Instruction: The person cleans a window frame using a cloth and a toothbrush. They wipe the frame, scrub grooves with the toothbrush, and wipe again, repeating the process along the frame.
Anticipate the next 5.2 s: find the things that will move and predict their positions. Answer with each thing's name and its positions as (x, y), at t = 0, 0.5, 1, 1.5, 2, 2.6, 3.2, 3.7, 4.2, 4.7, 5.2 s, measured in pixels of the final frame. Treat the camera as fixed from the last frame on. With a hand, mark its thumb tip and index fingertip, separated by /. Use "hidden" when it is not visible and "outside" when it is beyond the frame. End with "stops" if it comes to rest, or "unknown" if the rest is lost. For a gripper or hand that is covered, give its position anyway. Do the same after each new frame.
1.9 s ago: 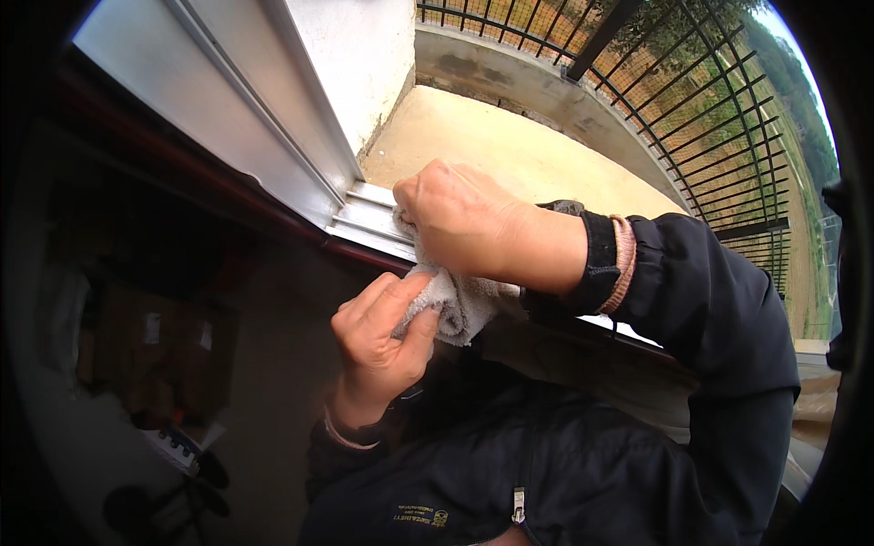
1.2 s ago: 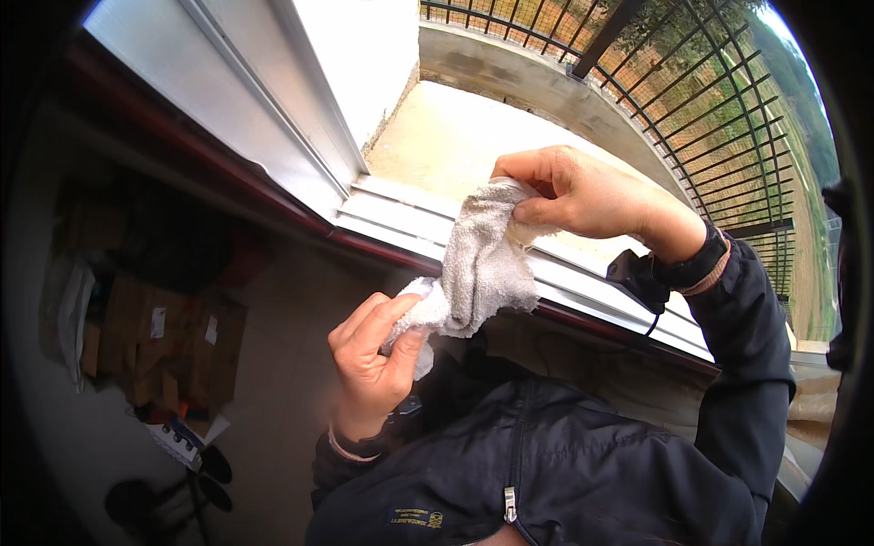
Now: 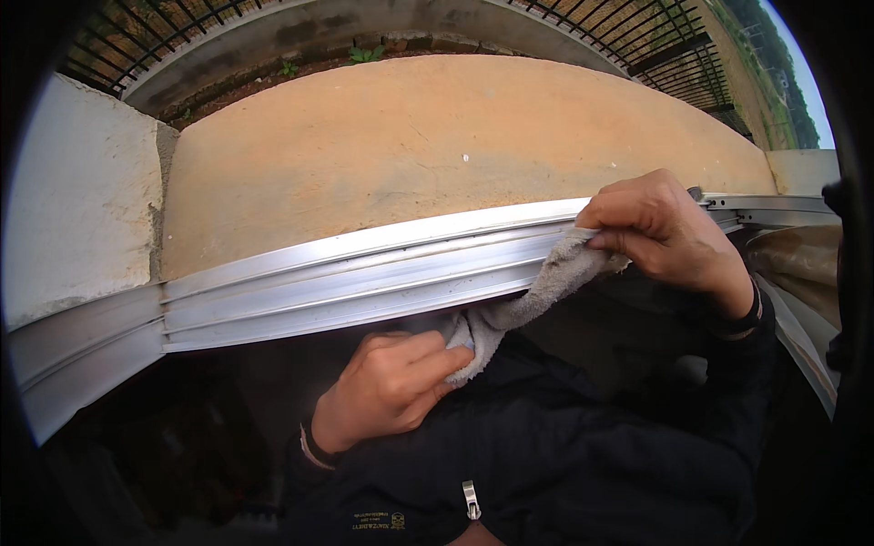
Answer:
light grey cloth: (533, 298) (478, 301) (530, 338) (550, 300) (498, 329) (398, 357) (315, 354) (280, 350) (283, 336) (268, 326) (258, 344)
green and black toothbrush: hidden hidden hidden hidden hidden (509, 215) (320, 220) (282, 233) (289, 189) (290, 163) (253, 203)
left hand: (450, 385)/(466, 356) (438, 380)/(444, 339) (516, 375)/(538, 297) (491, 374)/(512, 324) (446, 380)/(447, 342) (402, 391)/(393, 359) (365, 397)/(343, 366) (346, 396)/(321, 370) (345, 398)/(321, 375) (340, 397)/(317, 373) (339, 403)/(312, 381)
right hand: (600, 242)/(594, 231) (513, 283)/(519, 278) (540, 333)/(514, 318) (613, 237)/(619, 236) (568, 247)/(572, 249) (395, 272)/(385, 260) (271, 284)/(245, 277) (216, 267)/(207, 272) (222, 259)/(225, 258) (199, 247)/(205, 236) (199, 279)/(200, 280)

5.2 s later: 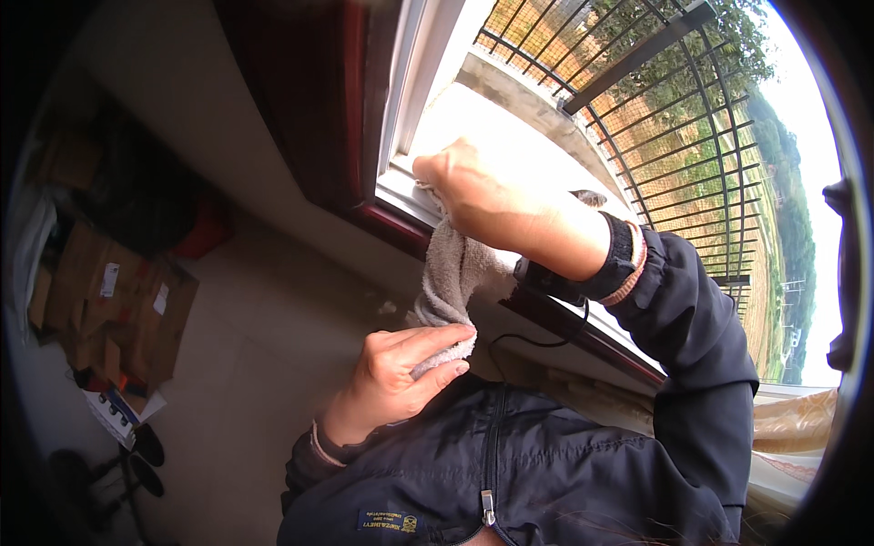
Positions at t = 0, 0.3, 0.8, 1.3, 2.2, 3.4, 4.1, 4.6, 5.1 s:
light grey cloth: (455, 270) (468, 265) (478, 277) (532, 336) (554, 416) (458, 344) (444, 324) (436, 312) (447, 345)
green and black toothbrush: (580, 198) (608, 192) (645, 235) (481, 306) (559, 399) (473, 340) hidden hidden (447, 340)
aluminium sliding glass pane: (767, 392) (767, 392) (767, 392) (767, 392) (754, 376) (714, 404) (773, 402) (771, 373) (772, 300)
left hand: (464, 365)/(469, 331) (462, 369)/(469, 333) (463, 358)/(423, 269) (518, 403)/(510, 332) (562, 417)/(539, 392) (498, 343)/(485, 336) (490, 275)/(474, 277) (445, 289)/(437, 287) (465, 342)/(467, 340)
right hand: (451, 185)/(451, 186) (472, 184)/(468, 189) (515, 209)/(510, 195) (375, 363)/(397, 327) (732, 373)/(734, 376) (736, 414)/(736, 416) (737, 397)/(738, 393) (713, 362)/(720, 367) (672, 300)/(679, 313)

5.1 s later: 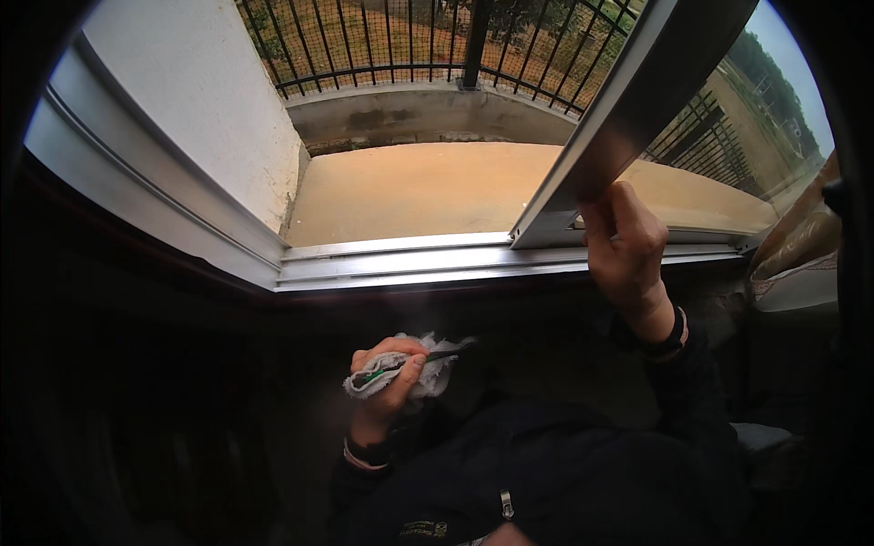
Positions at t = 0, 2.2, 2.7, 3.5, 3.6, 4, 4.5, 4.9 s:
light grey cloth: (410, 366) (453, 415) (548, 438) (527, 444) (529, 443) (528, 441) (538, 438) (485, 455)
green and black toothbrush: (407, 362) (447, 406) (540, 434) (522, 438) (521, 439) (523, 435) (530, 433) (486, 447)
aluminium sliding glass pane: (696, 116) (642, 120) stops
sliding window screen: hidden hidden (754, 207) (752, 214) (752, 213) (748, 218) (731, 179) (665, 139)
left hand: (422, 356)/(425, 353) (438, 404)/(440, 398) (542, 436)/(537, 429) (522, 439)/(519, 431) (523, 439)/(520, 432) (524, 436)/(519, 427) (534, 432)/(530, 424) (485, 446)/(483, 439)
right hand: (584, 202)/(599, 209) (745, 220)/(745, 216) (754, 217)/(750, 209) (756, 223)/(750, 210) (755, 221)/(749, 208) (753, 232)/(750, 218) (729, 223)/(737, 209) (536, 227)/(564, 213)

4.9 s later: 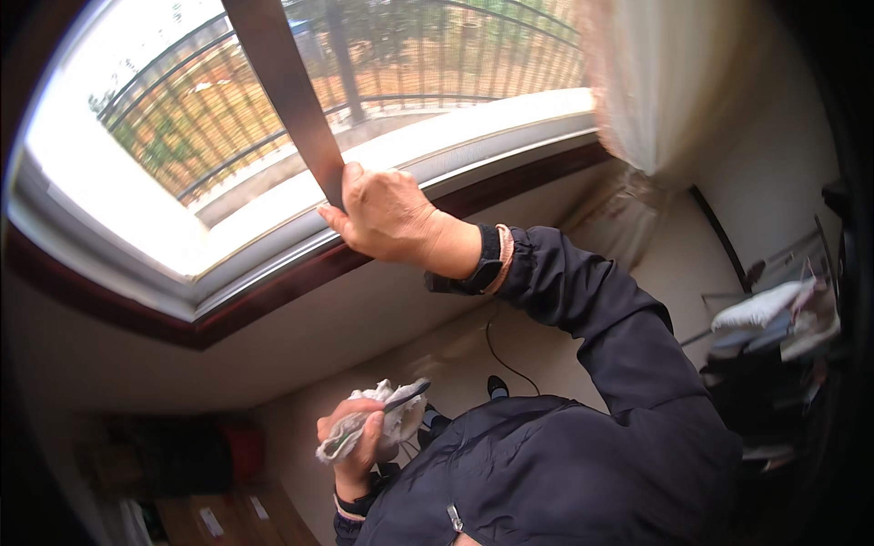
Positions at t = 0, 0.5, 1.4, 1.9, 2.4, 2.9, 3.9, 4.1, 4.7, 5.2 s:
light grey cloth: (382, 420) (350, 411) (585, 370) (692, 282) (700, 210) (707, 197) (696, 186) (692, 182) stops
green and black toothbrush: (380, 412) (347, 408) (584, 365) (693, 279) (699, 207) (703, 191) (688, 171) (683, 164) stops
sliding window screen: (423, 82) (325, 134) (457, 38) hidden hidden hidden hidden hidden hidden hidden
aluminium sliding glass pane: (635, 112) (635, 112) (635, 112) (635, 112) (635, 112) (635, 112) (635, 112) (598, 93) (609, 105) (616, 102)
left hand: (377, 411)/(375, 405) (352, 405)/(349, 401) (587, 366)/(583, 360) (695, 281)/(694, 279) (699, 206)/(697, 204) (703, 186)/(700, 188) (685, 163)/(686, 169) (680, 156)/(681, 162) stops
right hand: (328, 211)/(357, 190) (229, 291)/(229, 270) (616, 312)/(606, 295) (691, 226)/(685, 219) (702, 158)/(713, 146) (709, 115)/(726, 99) (725, 127)/(738, 109) (721, 126)/(730, 103) (715, 134)/(731, 104) (721, 128)/(732, 106)

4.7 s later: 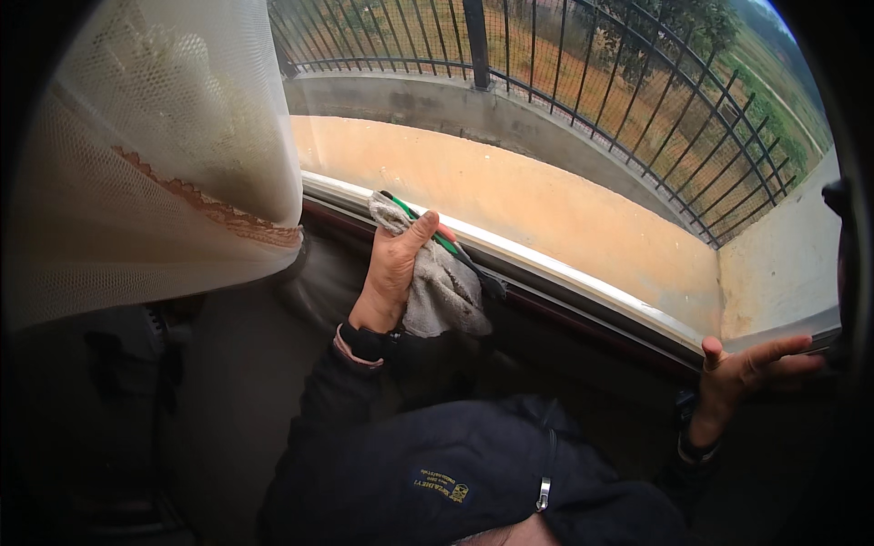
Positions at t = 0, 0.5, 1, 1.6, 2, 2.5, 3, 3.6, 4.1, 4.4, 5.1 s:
light grey cloth: (437, 284) (420, 271) (368, 281) (305, 266) (311, 262) (293, 272) (276, 282) (302, 300) (329, 327) (356, 343) (415, 353)
green and black toothbrush: (444, 243) (420, 229) (356, 237) (299, 228) (287, 229) hidden hidden (288, 270) (312, 295) (344, 290) (427, 320)
aluminium sliding glass pane: (560, 143) (593, 168) (554, 171) (586, 143) (543, 38) (322, 60) (245, 65) (233, 53) (230, 38) (226, 10) (279, 32)
tied cream lace curtain: (157, 171) (157, 171) (172, 207) (138, 179) (169, 163) (174, 158) (145, 181) (120, 187) (114, 203) (115, 199) (151, 169)
left hand: (435, 213)/(447, 229) (405, 200)/(418, 219) (347, 219)/(354, 230) (294, 215)/(292, 215) (281, 214)/(284, 215) (269, 230)/(267, 209) (281, 250)/(269, 216) (297, 268)/(292, 262) (322, 290)/(316, 286) (369, 303)/(360, 295) (426, 317)/(426, 307)
right hand: (697, 347)/(805, 335) (724, 353)/(809, 352) (758, 360)/(807, 337) (705, 331)/(784, 275) (527, 253)/(656, 153) (293, 208)/(368, 76) (228, 212)/(283, 85) (220, 211)/(271, 93) (221, 209)/(265, 96) (229, 199)/(264, 90) (435, 343)/(426, 310)

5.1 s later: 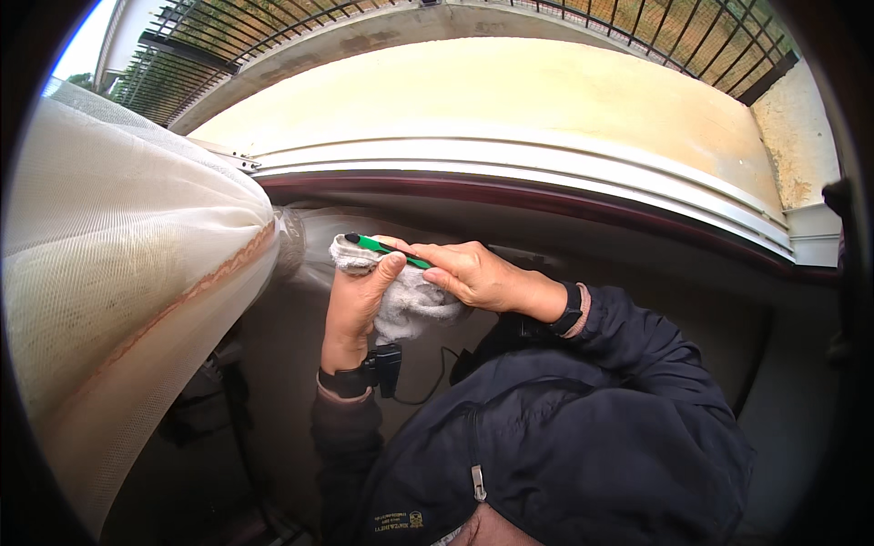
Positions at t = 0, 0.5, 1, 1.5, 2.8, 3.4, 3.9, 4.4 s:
light grey cloth: (406, 293) (489, 298) (478, 282) (485, 236) (387, 262) (392, 332) (411, 321) (465, 248)
green and black toothbrush: (407, 258) (499, 285) (508, 297) (526, 274) (468, 241) (465, 293) (485, 314) hidden
left hand: (402, 256)/(402, 246) (468, 280)/(452, 270) (486, 298)/(486, 254) (507, 307)/(503, 270) (334, 214)/(353, 228) (377, 291)/(374, 281) (365, 269)/(380, 278) (454, 265)/(453, 248)
right hand: (423, 277)/(404, 247) (546, 283)/(504, 272) (521, 297)/(502, 294) (502, 296)/(498, 229) (459, 259)/(432, 229) (483, 307)/(448, 295) (476, 337)/(457, 320) (470, 251)/(447, 228)

